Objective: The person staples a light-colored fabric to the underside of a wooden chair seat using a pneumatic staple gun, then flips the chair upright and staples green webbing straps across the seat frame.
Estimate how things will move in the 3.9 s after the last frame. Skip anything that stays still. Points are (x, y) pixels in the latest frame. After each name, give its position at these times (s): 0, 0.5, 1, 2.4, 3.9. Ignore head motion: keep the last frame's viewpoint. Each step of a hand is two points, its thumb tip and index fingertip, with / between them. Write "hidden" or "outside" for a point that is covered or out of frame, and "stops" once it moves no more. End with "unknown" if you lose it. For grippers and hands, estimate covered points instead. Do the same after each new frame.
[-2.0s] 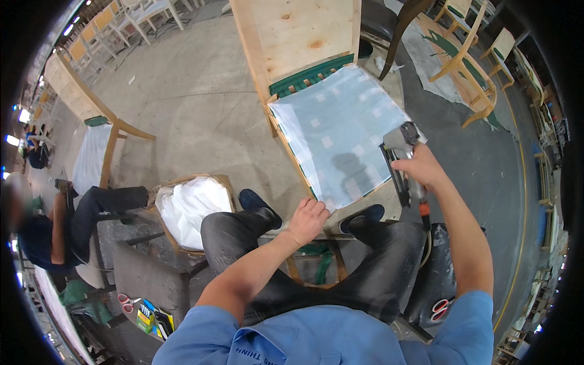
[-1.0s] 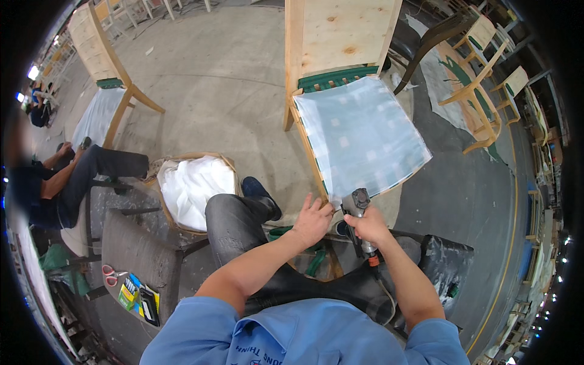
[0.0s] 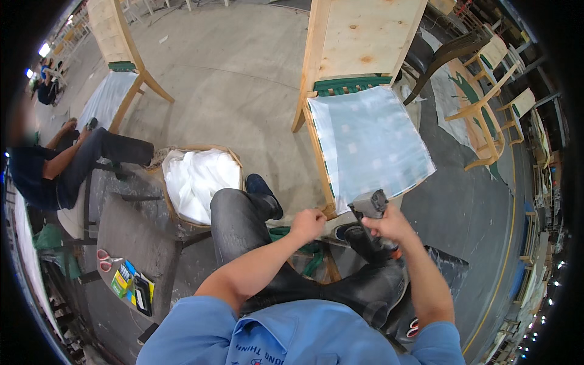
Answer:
wooden chair with pale fabric seat: (353, 91) (353, 91) (353, 91) (359, 96) (357, 79)
pneumatic staple gun: (375, 217) (360, 201) (357, 201) (432, 293) (436, 292)
left hand: (324, 220)/(323, 214) (339, 207)/(326, 203) (338, 211)/(327, 204) (340, 227)/(349, 197) outside
right hand: (360, 220)/(361, 210) (365, 207)/(345, 195) (359, 207)/(339, 196) (445, 281)/(439, 282) (400, 197)/(384, 184)

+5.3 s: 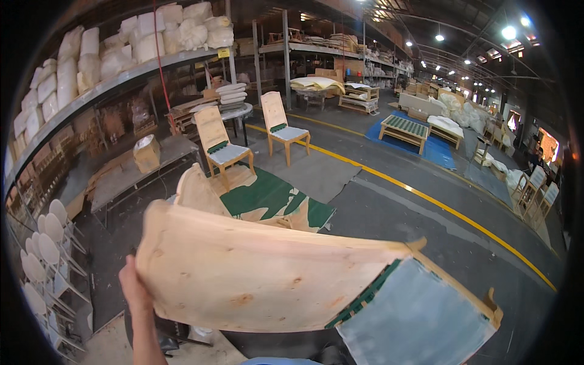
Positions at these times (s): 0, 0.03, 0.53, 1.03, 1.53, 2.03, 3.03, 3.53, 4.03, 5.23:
wooden chair with pale fabric seat: (358, 290) (360, 283) (372, 201) (349, 142) (331, 131) (310, 117) (307, 121) (310, 120) (301, 118) hidden
left hand: (128, 254)/(145, 262) (147, 244)/(161, 255) (244, 174)/(252, 183) (251, 129)/(257, 134) (255, 126)/(260, 132) (252, 103)/(255, 108) (284, 94)/(283, 97) (290, 93)/(289, 95) (295, 94)/(294, 94) (322, 155)/(323, 160)
right hand: (467, 362)/(460, 352) (467, 358)/(460, 349) (470, 260)/(460, 266) (432, 187)/(427, 195) (399, 150)/(394, 155) (366, 138)/(362, 145) (344, 151)/(340, 157) (342, 150)/(339, 158) (317, 142)/(320, 147) (254, 155)/(256, 160)

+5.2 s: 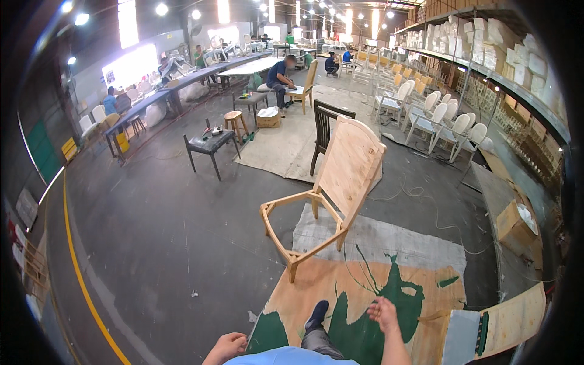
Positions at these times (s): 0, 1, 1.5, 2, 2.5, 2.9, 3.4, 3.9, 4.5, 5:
bare wooden chair frame with open seat: (332, 199) (273, 129) (218, 116) (213, 105) (211, 81) (212, 67) (231, 60) (248, 52) (270, 55) (289, 81)
left hand: (244, 338)/(246, 337) (193, 283)/(189, 288) (185, 153)/(190, 154) (250, 121)/(253, 135) (231, 109)/(231, 112) (221, 84)/(223, 85) (236, 56)/(238, 57) (265, 57)/(267, 59) (298, 69)/(300, 74) (277, 88)/(279, 94)
right hand: (382, 296)/(374, 298) (361, 146)/(367, 144) (342, 172)/(337, 169) (300, 207)/(293, 209) (228, 96)/(243, 109) (235, 72)/(244, 81) (256, 73)/(263, 69) (261, 78)/(272, 80) (287, 83)/(294, 89) (304, 89)/(312, 97)

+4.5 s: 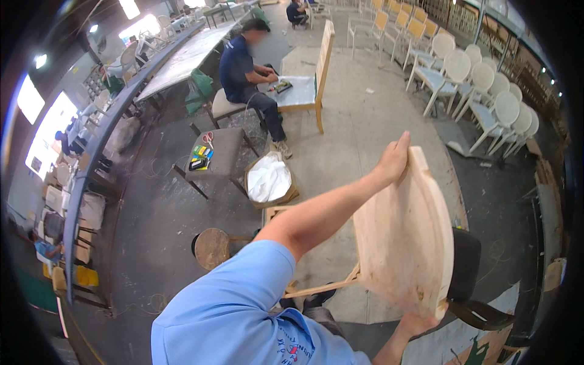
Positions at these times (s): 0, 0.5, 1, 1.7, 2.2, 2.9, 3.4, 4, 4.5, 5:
bare wooden chair frame with open seat: (370, 251) (377, 240) (372, 246) (368, 241) (370, 243) (359, 248) (357, 251) (354, 252) stops
green webbing strap: hidden hidden hidden hidden hidden (253, 249) (254, 245) (255, 242) (252, 247) (243, 259)
left hand: (405, 133)/(411, 157) (312, 191)/(319, 201) (255, 234)/(254, 240) (303, 211)/(302, 202) (303, 207)/(303, 199) (285, 216)/(286, 206) (287, 216)/(288, 210) (284, 215)/(286, 209) (287, 225)/(296, 218) (265, 258)/(271, 255)
right hand: (437, 322)/(439, 295) (460, 282)/(458, 263) (449, 281)/(453, 286) (292, 286)/(297, 293) (291, 285)/(296, 290) (251, 265)/(249, 268) (253, 257)/(260, 258) (254, 247)/(260, 247) (243, 245)/(246, 249) (237, 262)/(242, 265)

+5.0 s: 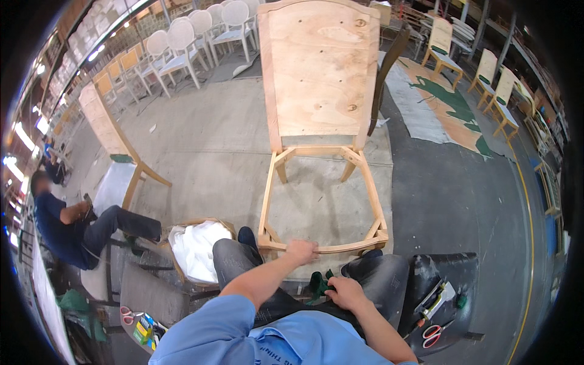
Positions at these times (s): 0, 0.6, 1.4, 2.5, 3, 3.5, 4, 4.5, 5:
green webbing strap: (320, 285) (331, 279) (386, 222) (345, 226) (303, 236) (288, 262) (308, 249) (314, 240) (303, 255)
left hand: (317, 258)/(311, 250) (328, 259)/(327, 248) (345, 288)/(350, 279) (328, 291)/(326, 284) (297, 249)/(309, 238) (278, 259)/(286, 255) (303, 252)/(312, 247) (320, 257)/(323, 258) (296, 233)/(300, 234)
right hand: (325, 293)/(330, 286) (347, 272)/(346, 266) (429, 169)/(432, 161) (373, 177)/(364, 179) (306, 259)/(303, 265) (314, 270)/(318, 261) (309, 255)/(308, 246) (320, 233)/(318, 236) (312, 244)/(310, 246)

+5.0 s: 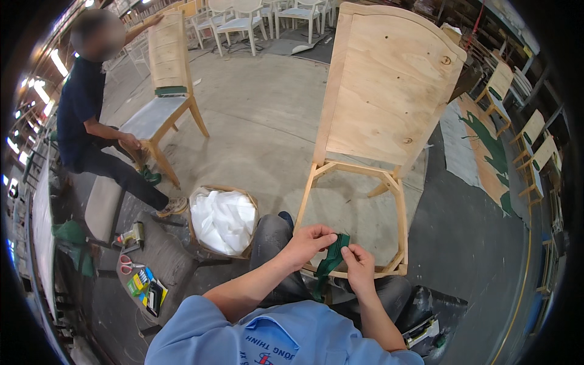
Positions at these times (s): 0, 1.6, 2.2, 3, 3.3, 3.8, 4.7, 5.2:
pneumatic staple gun: (422, 331) (422, 331) (422, 331) (422, 331) (422, 331) (414, 332) (348, 185) (343, 180)
green webbing strap: (331, 257) (323, 219) (320, 216) (323, 215) (313, 218) (304, 214) (323, 217) (320, 221)
left hand: (333, 236)/(335, 237) (324, 177)/(312, 170) (329, 180)/(327, 164) (332, 178)/(330, 163) (321, 171)/(321, 160) (320, 170)/(322, 158) (329, 176)/(331, 165) (326, 179)/(331, 163)
right hand: (343, 250)/(340, 251) (338, 170)/(339, 169) (332, 161)/(336, 159) (340, 161)/(344, 160) (391, 240)/(391, 239) (418, 334)/(420, 339) (344, 171)/(345, 174) (336, 167)/(340, 171)

